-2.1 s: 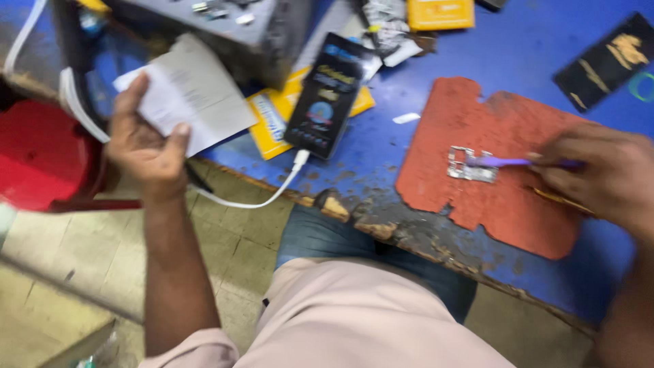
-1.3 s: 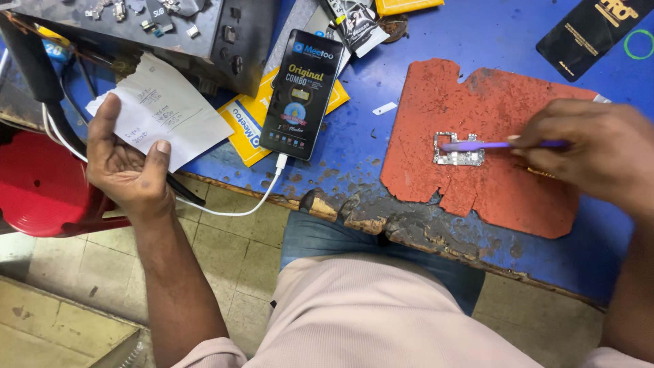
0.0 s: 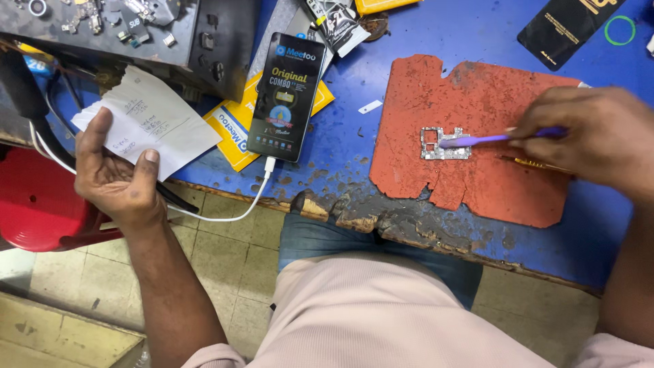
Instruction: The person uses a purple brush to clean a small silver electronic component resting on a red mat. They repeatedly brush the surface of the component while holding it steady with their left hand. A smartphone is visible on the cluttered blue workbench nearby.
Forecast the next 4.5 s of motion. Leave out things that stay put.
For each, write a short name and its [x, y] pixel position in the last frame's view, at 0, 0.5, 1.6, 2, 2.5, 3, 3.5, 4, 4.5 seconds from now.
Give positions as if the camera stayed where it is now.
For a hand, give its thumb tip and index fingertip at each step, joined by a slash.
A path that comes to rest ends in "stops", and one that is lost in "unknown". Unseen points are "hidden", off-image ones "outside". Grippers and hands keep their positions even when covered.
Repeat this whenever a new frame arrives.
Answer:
white paper note: [148, 123] [149, 124] [164, 148] [165, 148] [158, 141] [157, 129] stops
left hand: [153, 151]/[111, 117] [154, 153]/[107, 113] [158, 164]/[137, 131] [151, 169]/[135, 137] [139, 143]/[127, 119] [149, 134]/[116, 110] [119, 123]/[57, 95] [432, 170]/[463, 140] [479, 106]/[484, 97]

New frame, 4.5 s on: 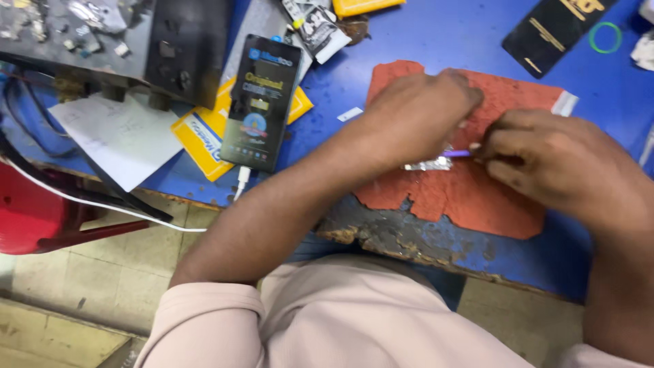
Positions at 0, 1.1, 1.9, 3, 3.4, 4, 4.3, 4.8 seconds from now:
purple brush: [468, 153] [490, 153] [467, 153] [462, 150] [484, 148] [480, 144] [471, 149] [487, 149]
left hand: [457, 118]/[462, 109] [457, 114]/[470, 100] [465, 131]/[469, 102] [469, 138]/[467, 105] [485, 148]/[476, 105] [469, 131]/[472, 114] [472, 129]/[473, 112] [485, 144]/[478, 116]
right hand: [496, 168]/[490, 155] [500, 157]/[496, 151] [491, 159]/[478, 151] [492, 158]/[479, 151] [499, 152]/[490, 147] [504, 157]/[490, 149] [498, 162]/[484, 151] [499, 155]/[491, 151]

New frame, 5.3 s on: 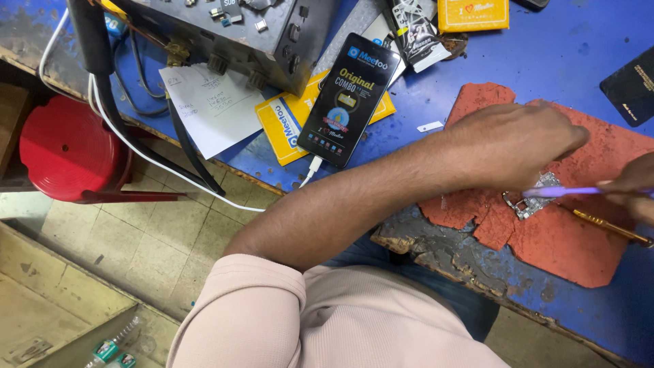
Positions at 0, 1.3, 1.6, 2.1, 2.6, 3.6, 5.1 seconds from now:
purple brush: [593, 190] [569, 179] [582, 185] [560, 186] [581, 183] [580, 187] [594, 190]
small silver circuit board: [532, 196] [525, 189] [527, 191] [523, 192] [522, 190] [521, 192] [521, 185]
left hand: [532, 182]/[555, 152] [524, 168]/[544, 166] [525, 172]/[537, 169] [520, 171]/[540, 171] [530, 166]/[547, 157] [532, 165]/[544, 162] [529, 170]/[540, 168]
right hand: [595, 200]/[586, 188] [584, 189]/[577, 180] [591, 193]/[582, 182] [583, 200]/[575, 190] [604, 195]/[585, 183] [583, 197]/[577, 189] [614, 197]/[601, 184]

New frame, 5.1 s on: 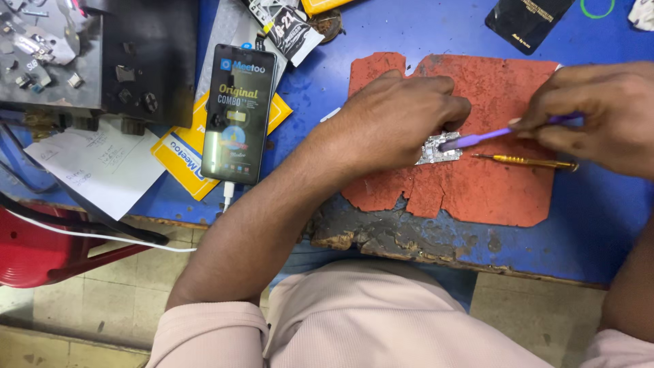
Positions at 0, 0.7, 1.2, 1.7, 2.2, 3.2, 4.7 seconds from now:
purple brush: [509, 131] [496, 133] [475, 143] [473, 145] [483, 145] [493, 137] [463, 146]
left hand: [438, 131]/[448, 127] [439, 144]/[437, 131] [434, 145]/[434, 132] [441, 152]/[434, 131] [441, 150]/[434, 131] stops
right hand: [528, 132]/[513, 123] [519, 140]/[503, 124] [496, 161]/[486, 141] [501, 160]/[490, 144] [505, 158]/[494, 142] [513, 147]/[503, 130] [494, 160]/[481, 146]

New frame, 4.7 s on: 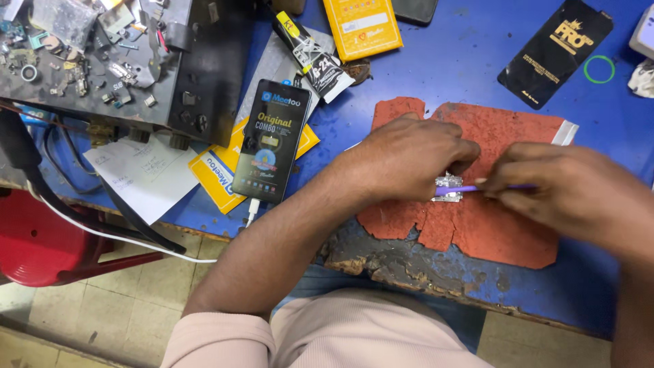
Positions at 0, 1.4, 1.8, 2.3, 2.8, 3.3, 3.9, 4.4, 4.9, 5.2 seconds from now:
purple brush: [476, 188] [504, 184] [490, 184] [482, 192] [493, 177] [506, 181] [488, 183] [492, 181] [492, 187] [489, 188]
left hand: [459, 187]/[449, 171] [456, 192]/[447, 172] [452, 186]/[449, 169] [455, 189]/[450, 170] [442, 174]/[450, 166] [447, 180]/[453, 169] [456, 189]/[457, 169] [452, 183]/[451, 173] stops
right hand: [506, 204]/[494, 189] [519, 196]/[508, 179] [508, 198]/[502, 179] [504, 209]/[494, 192] [521, 188]/[508, 177] [522, 188]/[511, 179] [508, 195]/[503, 185] [508, 197]/[503, 183] [509, 202]/[502, 189] [513, 201]/[505, 191]

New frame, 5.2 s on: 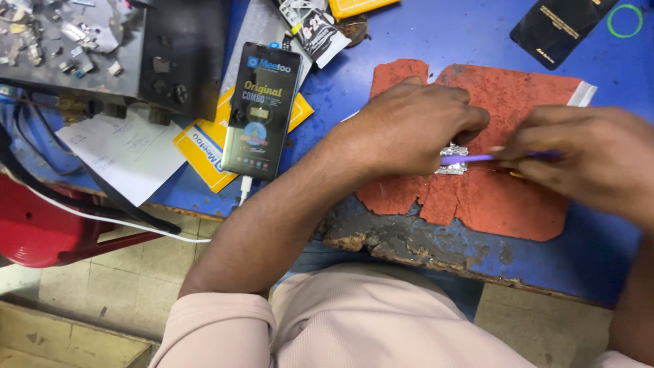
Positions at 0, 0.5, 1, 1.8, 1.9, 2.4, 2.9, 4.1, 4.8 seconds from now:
purple brush: [495, 157] [511, 151] [504, 155] [509, 147] [489, 151] [516, 152] [482, 161] [486, 160] [480, 153]
right hand: [521, 171]/[512, 161] [529, 158]/[519, 146] [534, 169]/[516, 156] [529, 156]/[519, 143] [521, 166]/[512, 155] [538, 164]/[519, 146] [506, 181]/[498, 166] [508, 174]/[499, 161] [508, 173]/[498, 156]

